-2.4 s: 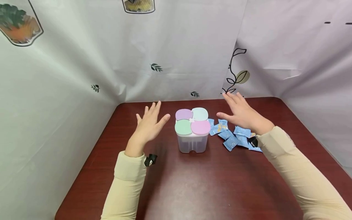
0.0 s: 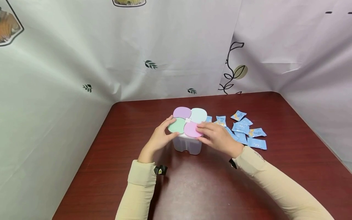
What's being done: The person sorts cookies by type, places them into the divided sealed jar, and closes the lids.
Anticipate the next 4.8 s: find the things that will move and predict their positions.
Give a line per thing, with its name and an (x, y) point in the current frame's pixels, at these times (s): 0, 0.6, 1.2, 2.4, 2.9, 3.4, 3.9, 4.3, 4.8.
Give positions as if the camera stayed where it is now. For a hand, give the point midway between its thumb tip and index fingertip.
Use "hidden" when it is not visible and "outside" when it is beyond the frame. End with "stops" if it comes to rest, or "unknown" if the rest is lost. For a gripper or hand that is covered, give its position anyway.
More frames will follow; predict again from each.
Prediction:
pink flip lid: (193, 130) (192, 128) (193, 129) (194, 121) (193, 118) (192, 116) stops
blue cookie packet: (229, 142) (229, 142) (229, 142) (229, 142) (229, 142) (229, 142) (229, 140) (229, 141) (221, 120)
left hand: (174, 127) (175, 127) (175, 127) (178, 125) (184, 120) (182, 118) stops
right hand: (195, 135) (195, 134) (195, 135) (197, 121) (203, 114) (227, 119) (231, 137) (232, 138) (224, 116)

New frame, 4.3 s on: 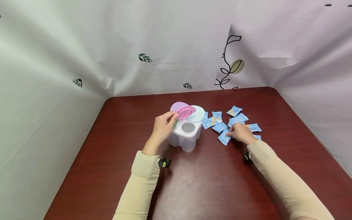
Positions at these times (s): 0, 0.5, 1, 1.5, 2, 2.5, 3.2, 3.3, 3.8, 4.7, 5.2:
blue cookie packet: (224, 137) (217, 117) (201, 114) (190, 120) (188, 122) (187, 127) (186, 142) stops
right hand: (228, 135) (221, 113) (204, 109) (190, 114) (186, 116) (184, 128) (194, 117) (198, 116) (210, 113) (214, 117) (212, 118)

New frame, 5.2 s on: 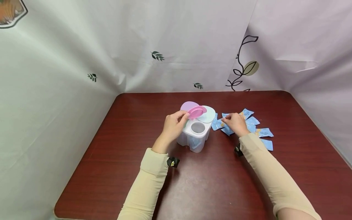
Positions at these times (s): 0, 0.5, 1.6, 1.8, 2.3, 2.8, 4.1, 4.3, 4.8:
blue and yellow cookie packet: (219, 124) (219, 124) (217, 124) (218, 121) (220, 115) (221, 110) (193, 125) (192, 127) (192, 128)
right hand: (222, 120) (223, 125) (225, 124) (224, 120) (229, 111) (231, 105) (201, 116) (199, 120) (196, 126)

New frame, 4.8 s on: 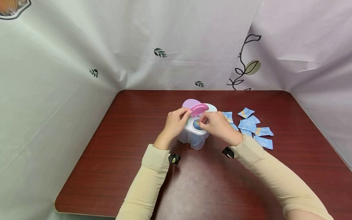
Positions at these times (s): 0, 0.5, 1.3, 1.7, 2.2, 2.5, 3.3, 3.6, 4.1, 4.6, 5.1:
right hand: (198, 124) (197, 126) (200, 120) (210, 115) (218, 112) (222, 111) (236, 116) (239, 120) (241, 122) (240, 125) (244, 121)

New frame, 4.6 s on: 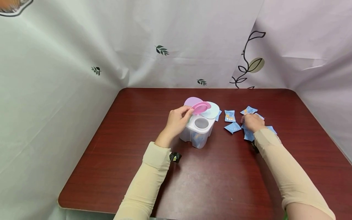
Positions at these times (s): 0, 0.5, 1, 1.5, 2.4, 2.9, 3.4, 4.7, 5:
blue cookie packet: (246, 123) (248, 124) (240, 112) (232, 109) (209, 114) (204, 115) (202, 116) (202, 119) (202, 120)
right hand: (243, 124) (246, 120) (244, 104) (237, 102) (213, 106) (206, 108) (205, 108) (206, 113) (207, 115)

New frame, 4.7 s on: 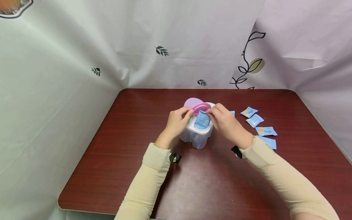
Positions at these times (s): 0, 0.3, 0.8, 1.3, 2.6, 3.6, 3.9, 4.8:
pink flip lid: (201, 108) (201, 108) (202, 109) (201, 109) (201, 110) (200, 122) stops
left hand: (192, 110) (192, 110) (192, 110) (192, 110) (190, 109) (192, 110) (195, 115) (200, 132)
right hand: (206, 114) (207, 115) (204, 122) (204, 127) (208, 106) (201, 131) (202, 131) (204, 130)

